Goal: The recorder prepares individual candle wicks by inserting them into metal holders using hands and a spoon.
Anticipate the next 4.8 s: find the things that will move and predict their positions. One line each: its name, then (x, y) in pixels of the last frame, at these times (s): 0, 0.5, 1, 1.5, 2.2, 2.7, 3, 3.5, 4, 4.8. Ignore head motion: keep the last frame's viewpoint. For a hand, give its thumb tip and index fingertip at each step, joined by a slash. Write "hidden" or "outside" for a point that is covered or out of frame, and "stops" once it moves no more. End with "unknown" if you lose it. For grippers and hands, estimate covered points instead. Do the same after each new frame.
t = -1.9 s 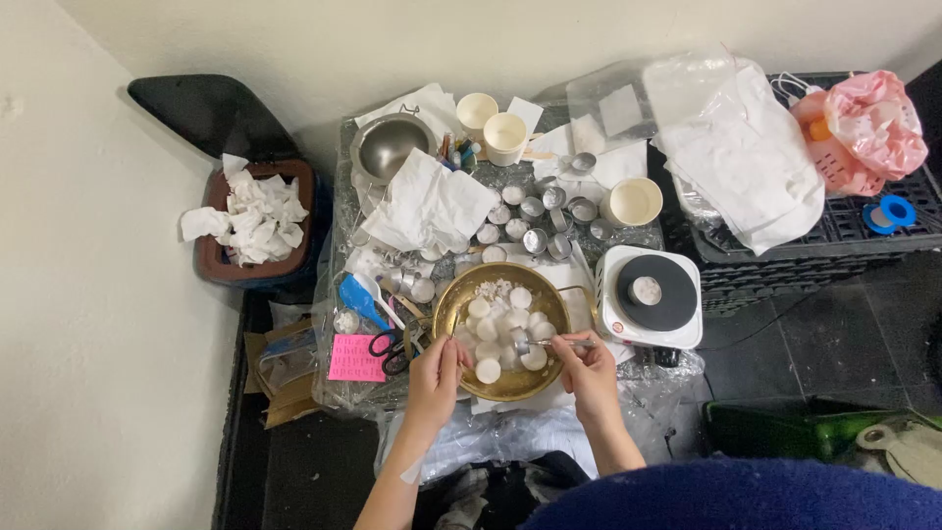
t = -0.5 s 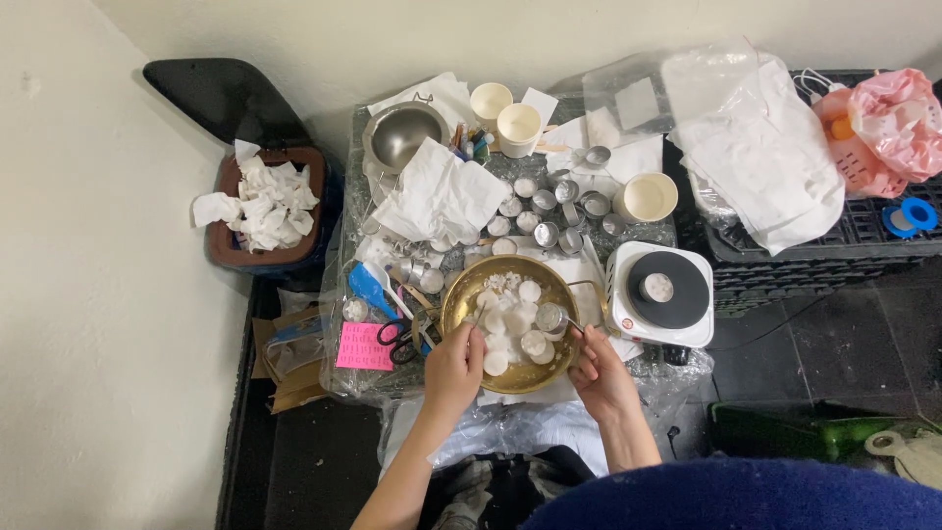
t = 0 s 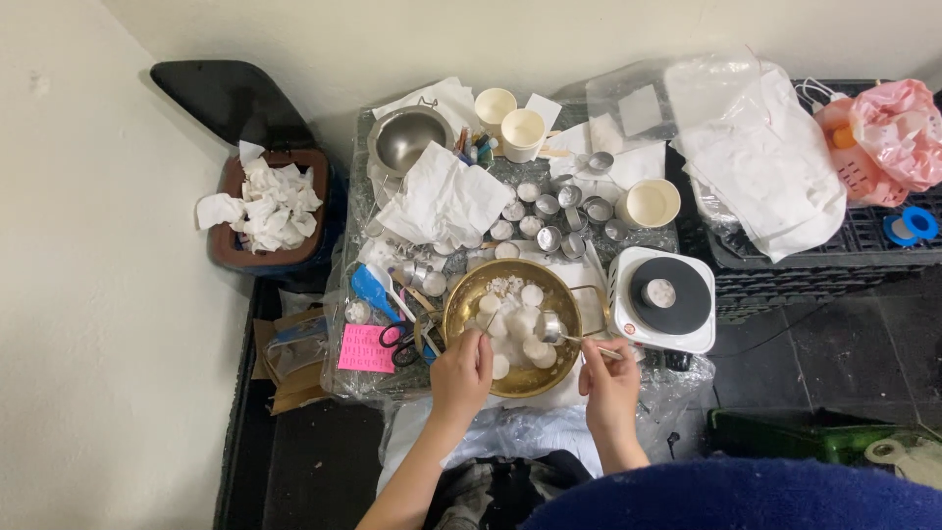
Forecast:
metal tweezers: (586, 343) (630, 199) (649, 203) (684, 289) (687, 287) (691, 289) (697, 291) (605, 327) (590, 333) (607, 329)
aluminium tealight cup: (551, 328) (600, 207) stops
aluminium tealight cup: (506, 250) (506, 250) (506, 250) (506, 250) (506, 250) (506, 250) (506, 250) (506, 250) (507, 240) (521, 303)
thin metal pin: (490, 319) (490, 322) (492, 319) (493, 316) (493, 316) (494, 316) (497, 320) hidden hidden (497, 266)
left hand: (486, 339)/(482, 344) (488, 338)/(485, 344) (488, 335)/(485, 340) (487, 336)/(485, 341) (487, 336)/(483, 343) (488, 337)/(483, 344) (488, 339)/(486, 344) (498, 244)/(488, 240) (495, 233)/(487, 226) (517, 304)/(499, 305)
right hand: (592, 347)/(600, 352) (617, 196)/(633, 203) (644, 206)/(660, 201) (676, 291)/(687, 284) (678, 288)/(695, 287) (677, 290)/(697, 288) (684, 292)/(703, 290) (609, 335)/(620, 333) (588, 340)/(600, 337) (575, 318)/(577, 329)

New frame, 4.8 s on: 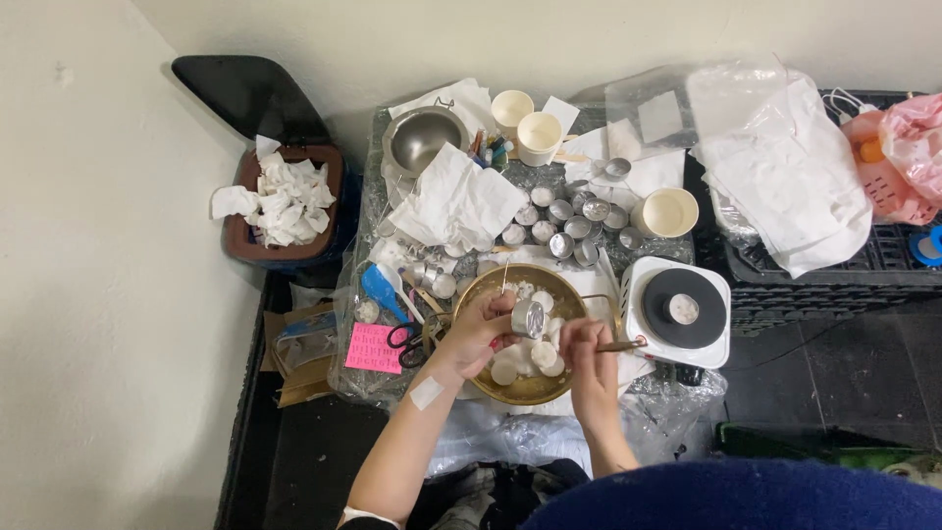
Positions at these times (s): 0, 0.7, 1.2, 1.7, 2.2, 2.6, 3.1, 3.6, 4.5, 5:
metal tweezers: (615, 346) (594, 381) (601, 330) (548, 342) (610, 337) (552, 343) (561, 355) (601, 363) hidden hidden
aluminium tealight cup: (528, 317) (520, 325) (517, 330) (510, 326) (503, 323) (508, 323) (493, 325) (501, 324) stops
thin metal pin: (505, 275) (488, 289) (493, 298) hidden hidden hidden hidden hidden hidden hidden
left hand: (523, 316)/(505, 315) (504, 328)/(493, 328) (525, 347)/(515, 314) (536, 369)/(518, 329) (499, 330)/(507, 304) (513, 342)/(512, 300) (504, 342)/(510, 312) (513, 333)/(507, 304) stops
right hand: (583, 334)/(584, 344) (536, 343)/(568, 356) (578, 316)/(566, 339) (513, 332)/(513, 319) (584, 315)/(576, 323) (551, 348)/(552, 336) (549, 347)/(549, 340) (594, 367)/(601, 371) (602, 376)/(599, 364) (616, 393)/(599, 369)

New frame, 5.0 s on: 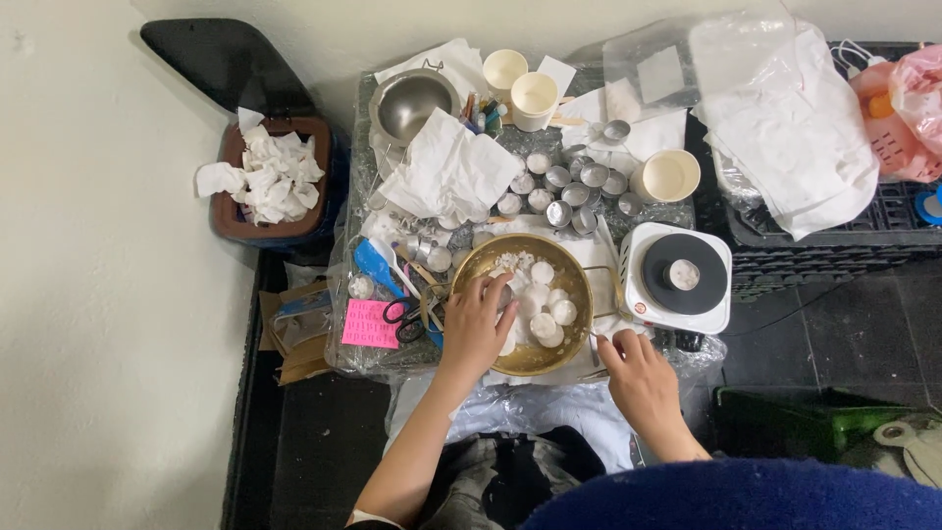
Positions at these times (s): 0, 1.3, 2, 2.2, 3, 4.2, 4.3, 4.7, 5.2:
metal tweezers: hidden (589, 390) (599, 364) (588, 374) (580, 380) (573, 360) (575, 360) (590, 387) (583, 376)
aluminium tealight cup: (505, 296) (533, 343) (520, 312) (532, 318) (541, 336) (522, 319) stops
left hand: (516, 306)/(508, 276) (566, 351)/(567, 343) (522, 332)/(533, 292) (533, 336)/(541, 299) (543, 357)/(543, 312) (503, 325)/(515, 293) (501, 323)/(517, 294) (514, 331)/(522, 291) (523, 337)/(518, 298)
right hand: (618, 363)/(601, 339) (589, 366)/(586, 351) (583, 351)/(582, 343) (571, 351)/(571, 343) (573, 345)/(577, 338) (582, 361)/(555, 304) (583, 361)/(554, 306) (572, 359)/(558, 327) (559, 354)/(546, 331)

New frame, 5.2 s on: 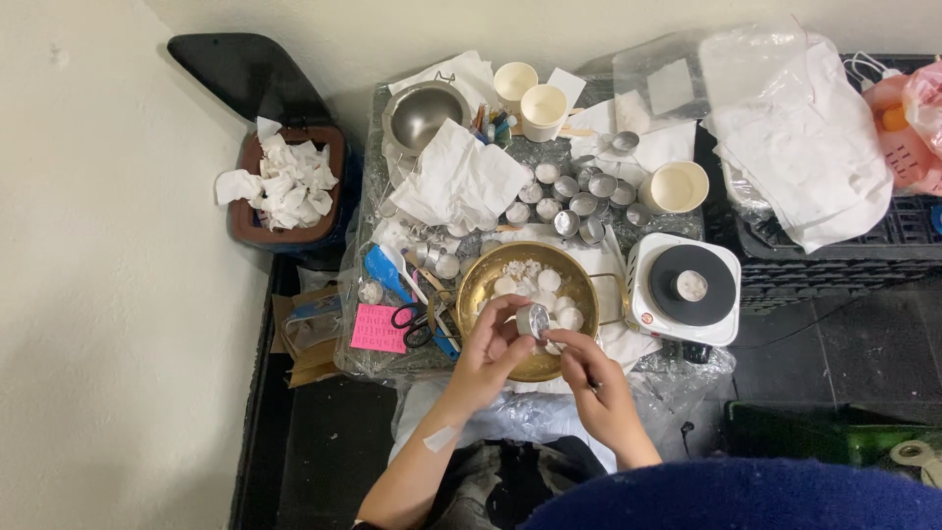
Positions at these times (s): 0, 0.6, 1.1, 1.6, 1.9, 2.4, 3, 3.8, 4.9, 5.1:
metal tweezers: (592, 383) (588, 363) (588, 376) (591, 379) (588, 379) (589, 388) (585, 395) (583, 391) stops
aluminium tealight cup: (533, 319) (524, 318) (538, 330) (547, 337) (545, 337) (546, 339) (550, 344) (549, 344) (546, 334) (546, 333)
left hand: (531, 342)/(527, 303) (525, 339)/(519, 300) (533, 349)/(539, 312) (543, 355)/(550, 319) (545, 360)/(548, 321) (543, 358)/(549, 318) (549, 366)/(552, 328) (549, 366)/(551, 326) (553, 359)/(544, 327) (555, 356)/(548, 327)
right hand: (567, 360)/(554, 337) (569, 348)/(564, 318) (562, 363)/(556, 357) (563, 365)/(557, 362) (558, 365)/(556, 365) (566, 372)/(560, 365) (563, 372)/(563, 370) (563, 363)/(571, 359) stops

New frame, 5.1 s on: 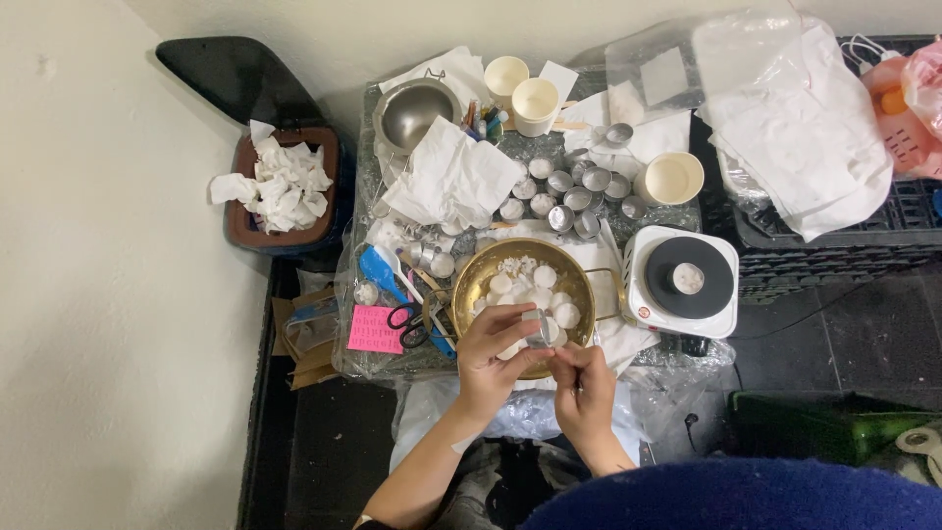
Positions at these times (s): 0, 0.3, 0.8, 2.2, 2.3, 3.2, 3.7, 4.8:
metal tweezers: (577, 383) (581, 382) (589, 361) (576, 364) (576, 367) (570, 375) (585, 371) (583, 383)
aluminium tealight cup: (540, 328) (539, 326) (503, 313) (511, 326) (512, 334) (519, 345) (527, 351) (527, 345)
left hand: (549, 351)/(541, 322) (552, 349)/(544, 324) (514, 334)/(495, 298) (528, 346)/(510, 306) (535, 353)/(512, 314) (540, 360)/(517, 336) (547, 370)/(524, 345) (548, 365)/(526, 336)
right hand: (559, 355)/(566, 357) (561, 358)/(564, 360) (570, 343)/(571, 327) (557, 343)/(555, 331) (554, 340)/(554, 330) (549, 354)/(551, 351) stops

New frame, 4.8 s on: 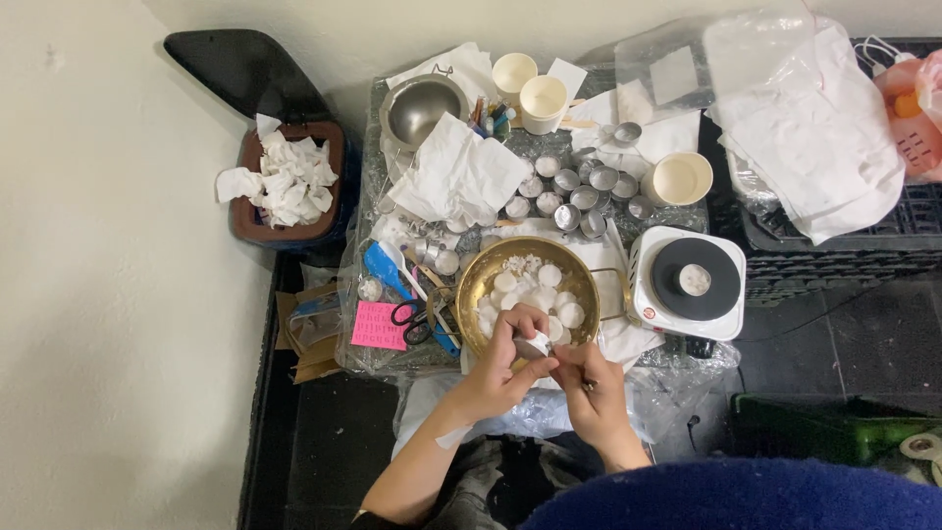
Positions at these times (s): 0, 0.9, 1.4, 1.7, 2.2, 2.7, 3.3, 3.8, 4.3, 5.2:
metal tweezers: (589, 384) (587, 377) (597, 367) (597, 352) (586, 341) (584, 347) (594, 358) (581, 361) (589, 365) (578, 373)
aluminium tealight cup: (533, 344) (535, 348) (518, 332) (513, 318) (523, 324) (531, 328) (552, 333) (548, 329) (542, 333) (536, 339)
left hand: (554, 366)/(533, 336) (558, 369)/(536, 336) (534, 351)/(520, 315) (490, 321)/(514, 294) (503, 330)/(524, 295) (525, 353)/(531, 306) (513, 326)/(517, 316) (548, 353)/(543, 304) (551, 355)/(541, 311) (538, 356)/(533, 315)
right hand: (565, 361)/(561, 355) (568, 360)/(562, 352) (570, 352)/(568, 344) (574, 345)/(565, 325) (555, 335)/(571, 340) (561, 332)/(560, 326) (546, 360)/(549, 310) (545, 358)/(554, 303) (577, 355)/(580, 350) (571, 361)/(570, 353)

